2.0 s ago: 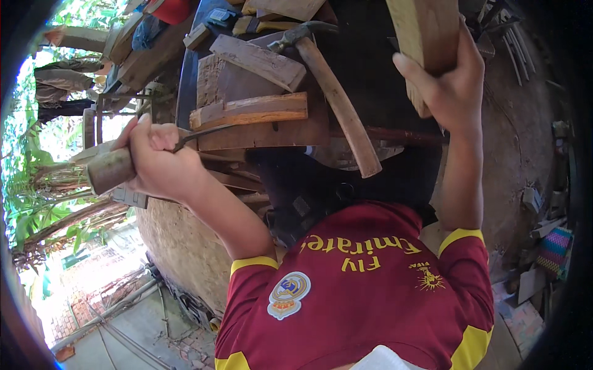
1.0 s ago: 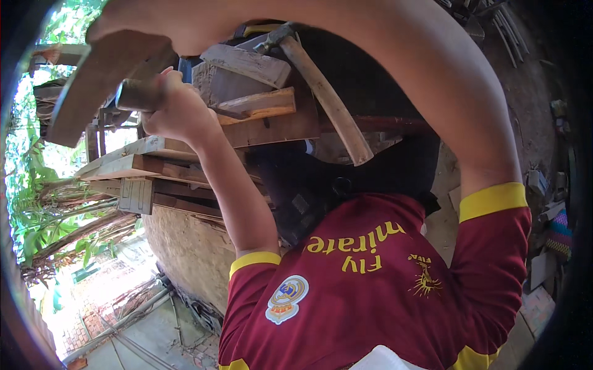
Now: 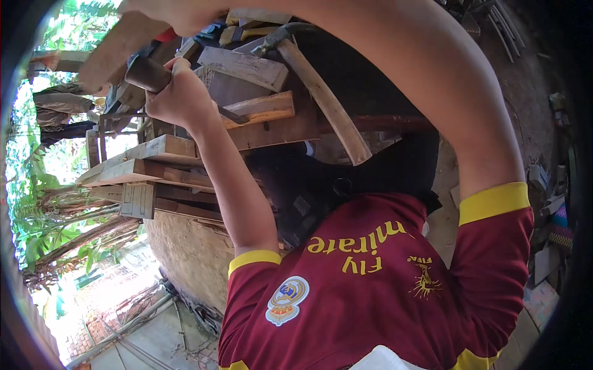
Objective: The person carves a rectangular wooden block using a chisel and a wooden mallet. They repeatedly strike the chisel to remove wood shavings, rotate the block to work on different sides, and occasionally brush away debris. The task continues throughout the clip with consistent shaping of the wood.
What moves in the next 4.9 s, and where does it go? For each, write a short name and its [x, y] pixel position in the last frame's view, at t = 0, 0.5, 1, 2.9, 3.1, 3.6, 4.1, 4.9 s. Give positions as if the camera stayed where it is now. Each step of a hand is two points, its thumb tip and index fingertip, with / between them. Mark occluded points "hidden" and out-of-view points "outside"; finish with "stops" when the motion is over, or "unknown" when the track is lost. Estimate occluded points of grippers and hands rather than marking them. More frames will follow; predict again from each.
wooden-handled chisel: [154, 77] [158, 65] [138, 130] [166, 60] [220, 68] [375, 188] [285, 156] [306, 134]
pale wooden block mallet: [120, 44] [124, 20] [299, 97] hidden [369, 29] [419, 93] [406, 97] [434, 102]
orange-brown carved wood block: [251, 110] [251, 110] [251, 110] [251, 110] [251, 110] [251, 110] [210, 129] [233, 137]
left hand: [177, 60]/[177, 63] [182, 54]/[182, 56] [163, 96]/[154, 98] [191, 48]/[193, 50] [241, 66]/[241, 62] [347, 188]/[351, 164] [276, 168]/[278, 128] [299, 145]/[297, 115]
right hand: outside outside [356, 122]/[323, 77] outside [348, 44]/outside [395, 134]/[418, 96] [387, 145]/[410, 104] [412, 137]/[440, 103]

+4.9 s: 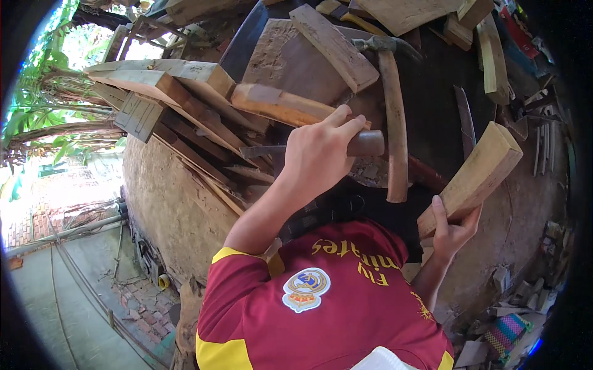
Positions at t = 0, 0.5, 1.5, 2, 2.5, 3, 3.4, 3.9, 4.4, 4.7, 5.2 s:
wooden-handled chisel: [357, 143] [351, 131] [471, 227] [482, 207] [484, 183] [485, 178] [480, 171] [477, 162] [472, 153] [467, 147] [462, 148]
pale wooden block mallet: [471, 180] [471, 186] [491, 189] [502, 187] [515, 213] [526, 216] [515, 198] [520, 226] [516, 231] [520, 204] [499, 162]
orange-brown carved wood block: [295, 108] [297, 96] [313, 98] stops
left hand: [344, 149]/[359, 122] [345, 137]/[358, 111] [466, 211]/[464, 198] [477, 195]/[465, 186] [469, 176]/[466, 164] [461, 178]/[467, 160] [459, 171]/[463, 153] [456, 162]/[456, 146] [451, 156]/[449, 140] [448, 152]/[445, 136] [445, 152]/[440, 138]
right hand: [439, 197]/[472, 183] [440, 202]/[472, 189] [450, 215]/[473, 205] [454, 214]/[480, 204] [488, 215]/[515, 213] [495, 215]/[532, 227] [483, 210]/[518, 216] [501, 213]/[527, 227] [496, 214]/[519, 222] [496, 204]/[522, 208] [471, 195]/[504, 176]

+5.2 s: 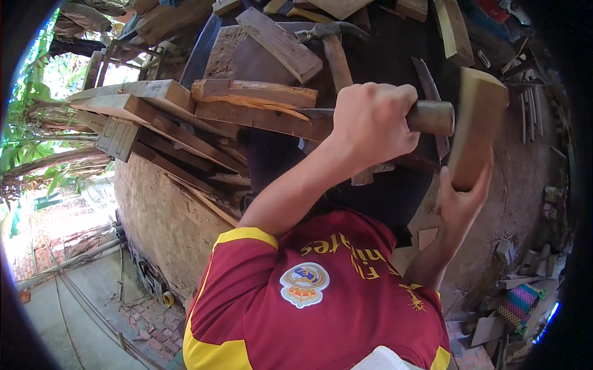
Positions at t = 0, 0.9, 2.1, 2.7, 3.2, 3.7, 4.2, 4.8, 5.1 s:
wooden-handled chisel: [425, 117] [418, 151] [174, 160] [241, 42] [388, 54] [394, 207] [283, 97] [336, 139] [431, 172]
pale wooden block mallet: [475, 128] [345, 89] [359, 103] [378, 87] [453, 48] [518, 174] [480, 173] [476, 182] [486, 186]
orange-brown carved wood block: [254, 94] [254, 94] [254, 94] [254, 94] [254, 94] [254, 94] [243, 80] [255, 94] [255, 94]
left hand: [407, 125]/[398, 111] [400, 152]/[398, 133] [208, 108]/[203, 129] [287, 32]/[279, 49] [374, 68]/[362, 57] [358, 191]/[366, 175] [283, 106]/[290, 83] [315, 149]/[336, 118] [408, 164]/[419, 151]
right hand: [450, 168]/[484, 142] [398, 141]/[360, 91] [409, 148]/[362, 95] [420, 131]/[397, 73] [467, 106]/[508, 75] [490, 163]/[544, 196] [451, 178]/[500, 190] [448, 186]/[494, 197] [451, 193]/[497, 204]

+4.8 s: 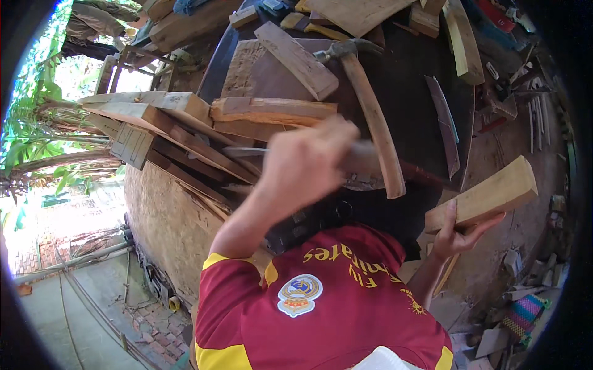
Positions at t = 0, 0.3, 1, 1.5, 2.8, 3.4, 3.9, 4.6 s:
wooden-handled chisel: [352, 157] [441, 190] [411, 156] [411, 159] [416, 186] [417, 150] [426, 125] [404, 148]
pale wooden block mallet: [484, 198] [493, 202] [488, 204] [483, 180] [476, 191] [509, 207] [526, 218] [508, 214]
left hand: [331, 167]/[352, 138] [419, 183]/[430, 171] [393, 160]/[401, 141] [395, 165]/[399, 144] [397, 187]/[404, 167] [415, 136]/[398, 132] [399, 132]/[393, 111] [388, 158]/[381, 136]
right hand: [456, 202]/[501, 211] [460, 208]/[503, 219] [467, 203]/[510, 213] [446, 195]/[490, 197] [450, 200]/[491, 199] [476, 207]/[520, 214] [489, 192]/[543, 210] [481, 206]/[527, 210]

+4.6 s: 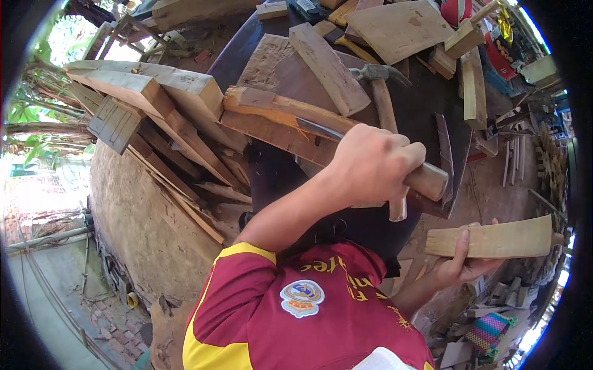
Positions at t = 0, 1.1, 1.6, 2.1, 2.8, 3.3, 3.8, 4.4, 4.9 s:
wooden-handled chisel: [421, 178] [409, 172] [421, 148] [413, 130] [361, 257] [422, 217] [426, 208] [435, 188] [425, 253]
pale wooden block mallet: [491, 240] [502, 233] [472, 160] [471, 153] [456, 206] [489, 228] [497, 245] [484, 230] [485, 226]
left hand: [402, 184]/[404, 165] [393, 174]/[395, 154] [401, 159]/[398, 135] [396, 140]/[390, 121] [340, 256]/[354, 237] [398, 219]/[403, 200] [399, 209]/[401, 191] [407, 197]/[406, 181] [397, 247]/[399, 230]
right hand: [469, 232]/[507, 238] [477, 222]/[520, 231] [452, 192]/[500, 187] [443, 188]/[493, 179] [423, 223]/[466, 217] [461, 230]/[503, 235] [482, 236]/[522, 240] [461, 223]/[497, 231] [450, 229]/[487, 237]

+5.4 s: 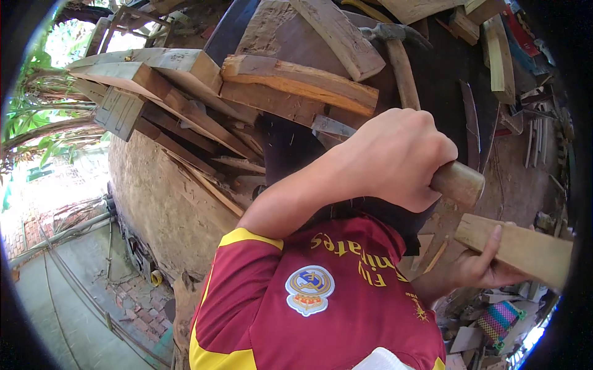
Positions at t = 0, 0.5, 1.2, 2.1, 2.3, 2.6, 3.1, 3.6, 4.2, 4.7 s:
wooden-handled chisel: [452, 180] [453, 175] [450, 177] [453, 211] [452, 189] [451, 164] [446, 212] [440, 202] [453, 211] [459, 196]
pale wooden block mallet: [514, 248] [494, 192] [509, 227] [516, 225] [516, 231] [517, 243] [509, 203] [517, 252] [525, 281] [509, 200]
left hand: [425, 185]/[423, 166] [426, 185]/[424, 165] [424, 184]/[422, 162] [424, 206]/[425, 188] [425, 192]/[426, 172] [423, 174]/[422, 149] [418, 210]/[421, 189] [415, 203]/[414, 182] [418, 211]/[421, 188] [426, 200]/[427, 180]
right hand: [495, 228]/[528, 246] [454, 209]/[495, 217] [479, 215]/[520, 234] [491, 215]/[523, 231] [494, 219]/[528, 235] [502, 222]/[532, 239] [470, 204]/[508, 214] [499, 231]/[538, 243] [504, 244]/[542, 270] [464, 220]/[506, 237]

